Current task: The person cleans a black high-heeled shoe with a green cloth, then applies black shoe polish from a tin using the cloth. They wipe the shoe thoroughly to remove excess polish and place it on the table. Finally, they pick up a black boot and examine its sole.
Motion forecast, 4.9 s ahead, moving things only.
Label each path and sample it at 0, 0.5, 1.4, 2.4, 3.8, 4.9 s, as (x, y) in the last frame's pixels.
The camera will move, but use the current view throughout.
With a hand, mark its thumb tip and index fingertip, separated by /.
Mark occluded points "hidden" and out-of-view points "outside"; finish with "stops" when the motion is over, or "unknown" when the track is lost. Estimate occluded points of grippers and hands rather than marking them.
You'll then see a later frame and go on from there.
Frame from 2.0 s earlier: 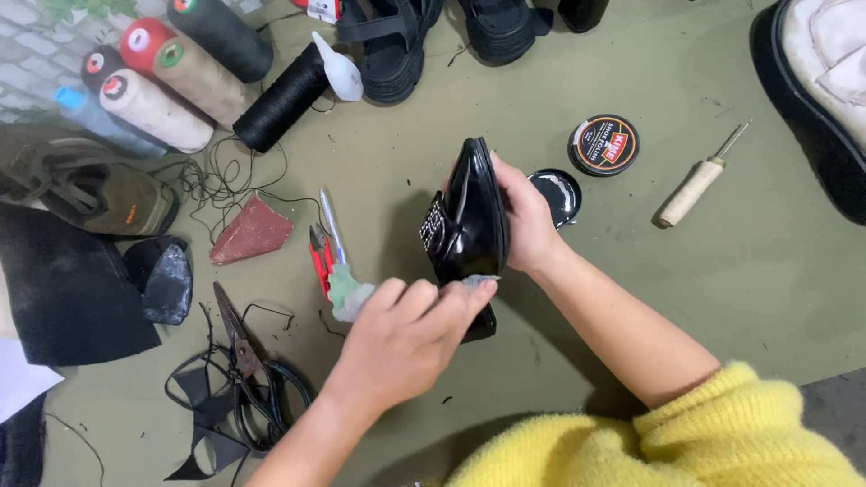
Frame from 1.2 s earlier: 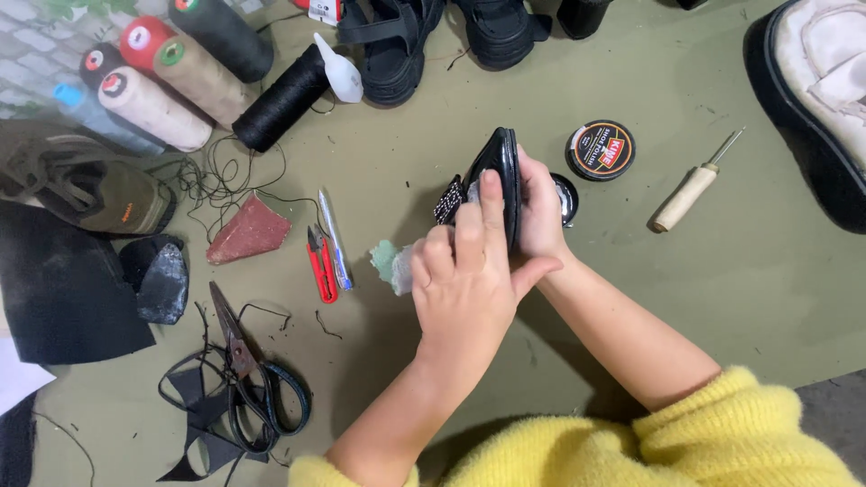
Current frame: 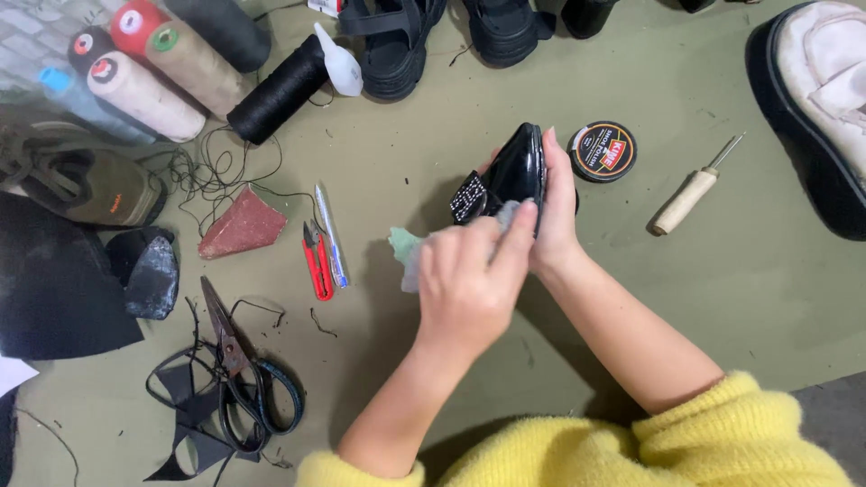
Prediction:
black patent high-heeled shoe: (506, 187) (507, 205) (582, 236) (635, 377) (626, 231) (571, 302)
green and grey cloth: (409, 254) (412, 276) (456, 306) (512, 246) (529, 200) (534, 175)
left hand: (522, 240)/(527, 213) (512, 284)/(497, 243) (594, 323)/(559, 295) (522, 168)/(531, 149) (635, 268)/(640, 272) (640, 245)/(652, 260)
right hand: (545, 130)/(498, 163) (557, 124)/(501, 156) (656, 176)/(577, 176) (717, 406)/(571, 383) (677, 209)/(577, 194) (652, 216)/(601, 220)

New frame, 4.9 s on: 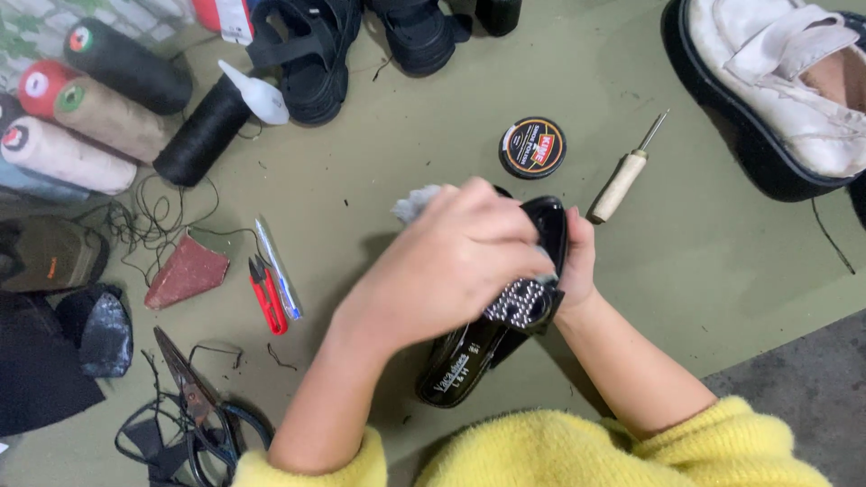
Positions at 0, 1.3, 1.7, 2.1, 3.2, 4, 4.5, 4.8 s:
black patent high-heeled shoe: (507, 308) (530, 330) (502, 299) (517, 250) (509, 276) (519, 265) (517, 249) (506, 256)
green and grey cloth: (417, 204) (424, 241) (540, 237) (412, 285) (387, 309) (394, 285) (392, 303) (411, 307)
left hand: (528, 262)/(545, 274) (541, 264)/(574, 259) (523, 230)/(539, 233) (496, 293)/(507, 281) (476, 268)/(482, 255) (493, 277)/(499, 262) (505, 293)/(519, 285) (510, 319)/(527, 307)
right hand: (573, 213)/(525, 223) (577, 214)/(529, 228) (573, 203)/(520, 205) (566, 189)/(496, 190) (570, 192)/(486, 188) (574, 193)/(490, 187) (566, 196)/(490, 193) (560, 192)/(491, 190)

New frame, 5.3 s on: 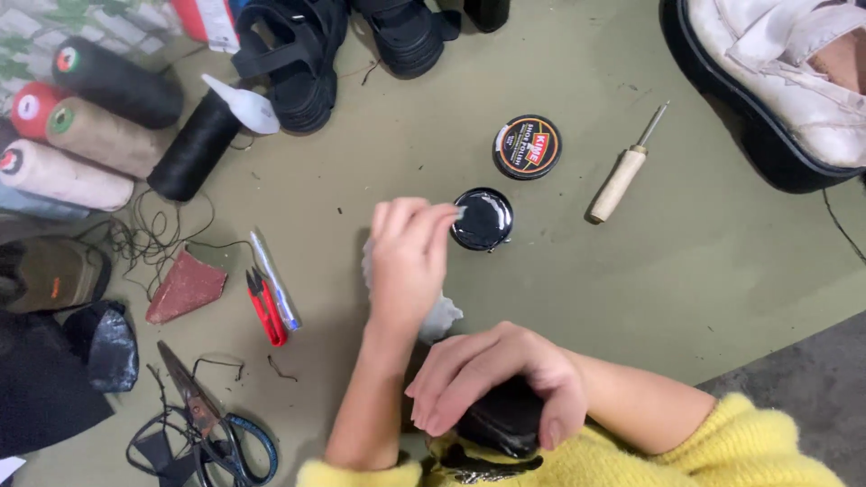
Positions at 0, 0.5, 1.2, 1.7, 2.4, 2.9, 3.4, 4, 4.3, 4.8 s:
black patent high-heeled shoe: (498, 426) (520, 398) (484, 277) (485, 263) (491, 259) (498, 243) (497, 252) (494, 260) stops
green and grey cloth: (436, 314) (401, 264) (368, 291) (386, 327) (396, 351) (408, 326) (405, 347) (389, 372) (405, 354) (385, 371)
left hand: (448, 215)/(456, 211) (483, 216)/(487, 217) (444, 268)/(443, 251) (514, 394)/(470, 308) (505, 387)/(469, 311) (555, 342)/(490, 297) (560, 402)/(508, 309) (513, 367)/(452, 292) (545, 377)/(502, 310) (501, 359)/(465, 288)
right hand: (550, 443)/(438, 428) (576, 412)/(457, 413) (545, 181)/(475, 178) (532, 185)/(475, 186) (537, 185)/(480, 189) (535, 183)/(479, 187) (540, 186)/(477, 191) (548, 186)/(478, 188) (546, 190)/(473, 192) (533, 193)/(484, 195)

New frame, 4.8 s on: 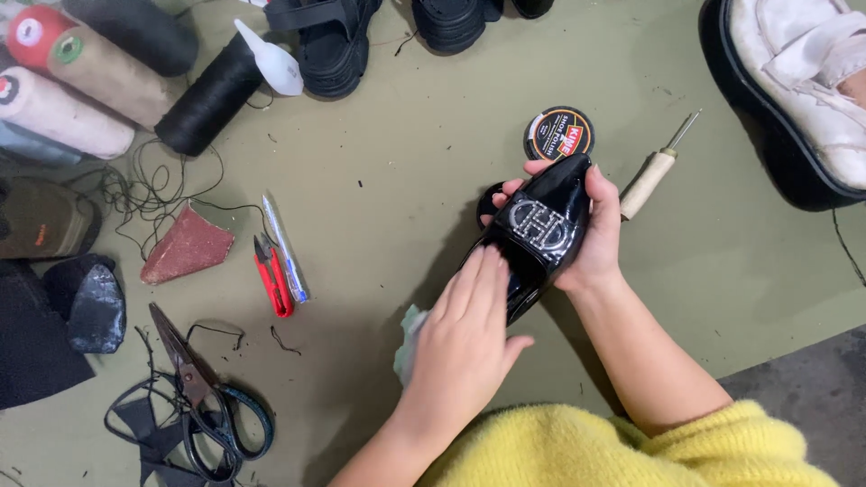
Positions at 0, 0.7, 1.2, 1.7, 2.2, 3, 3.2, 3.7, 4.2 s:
green and grey cloth: (410, 341) (424, 346) (406, 352) (409, 330) (423, 330) (452, 292) (465, 283) (455, 297) hidden
left hand: (527, 338)/(503, 263) (563, 361)/(526, 265) (539, 410)/(493, 301) (524, 382)/(501, 295) (566, 366)/(536, 271) (566, 392)/(517, 284) (581, 376)/(546, 272) (555, 350)/(515, 259) (587, 357)/(539, 280)
right hand: (587, 170)/(533, 170) (589, 168)/(534, 170) (595, 174)/(535, 172) (599, 179)/(535, 174) (592, 175)/(528, 171) (586, 178)/(525, 179) (595, 180)/(517, 175) (585, 180)/(513, 178) (590, 187)/(514, 182)

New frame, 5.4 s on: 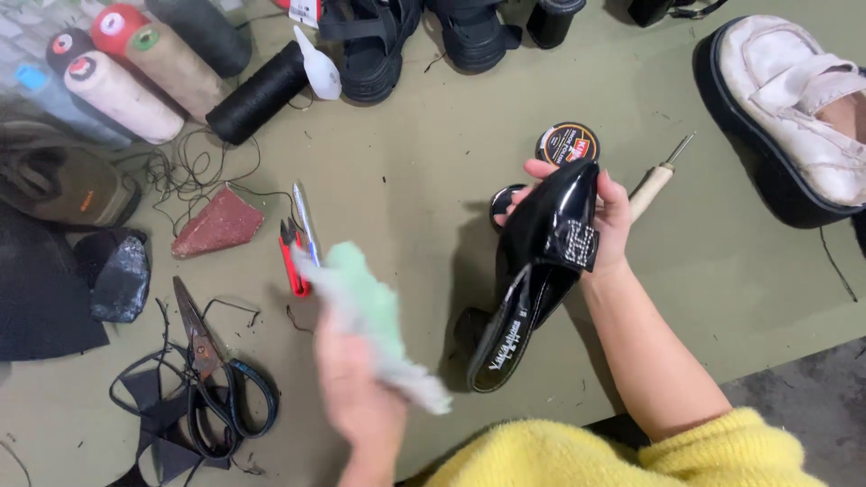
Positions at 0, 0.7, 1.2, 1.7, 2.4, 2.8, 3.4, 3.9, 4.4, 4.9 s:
black patent high-heeled shoe: (537, 271) (539, 293) (540, 275) (541, 253) (516, 254) (530, 235) (536, 211) (533, 223) (540, 208) (534, 221)
green and grey cloth: (365, 314) (514, 277) (494, 188) (480, 324) (410, 283) (459, 307) (480, 261) (478, 286) (483, 247) (476, 284)
left hand: (354, 331)/(342, 261) (647, 189)/(657, 202) (468, 89)/(516, 116) (537, 369)/(498, 312) (440, 296)/(405, 240) (519, 363)/(522, 307) (588, 304)/(580, 201) (552, 347)/(531, 255) (605, 272)/(539, 259) (552, 336)/(528, 255)
right hand: (601, 176)/(530, 167) (593, 189)/(571, 194) (600, 181)/(567, 187) (594, 176)/(528, 176) (566, 162)/(529, 172) (571, 162)/(536, 165) (566, 157)/(527, 163) (575, 159)/(528, 155) (568, 158)/(524, 163) (563, 165)/(530, 169)

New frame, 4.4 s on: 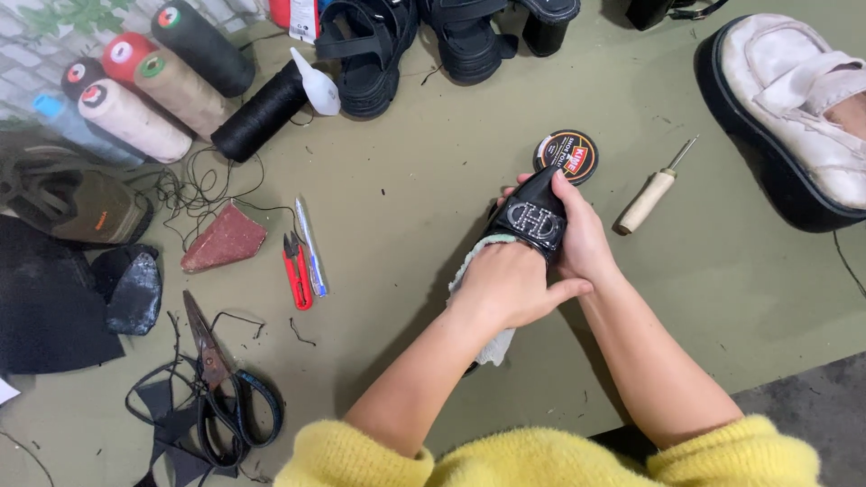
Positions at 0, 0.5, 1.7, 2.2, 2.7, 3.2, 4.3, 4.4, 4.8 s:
black patent high-heeled shoe: (530, 223) (525, 236) (390, 197) (378, 205) (377, 206) (375, 206) (380, 198) stops
green and grey cloth: (474, 264) (467, 301) (387, 270) (372, 259) stops
black shoe polish tin: (494, 211) hidden (499, 227) (552, 176) (547, 137) (486, 150) stops
labelled polish tin lid: (566, 156) (566, 156) (566, 156) (566, 156) (566, 156) (562, 157) (522, 132) stops
left hand: (594, 288)/(531, 274) (544, 352)/(518, 271) (412, 265)/(375, 239) (402, 272)/(369, 244) stops
right hand: (556, 173)/(514, 178) (552, 180)/(520, 183) (485, 251)/(508, 187) (551, 188)/(605, 123) (548, 148)/(610, 77) (512, 201)/(553, 117) (491, 166)/(487, 120) stops

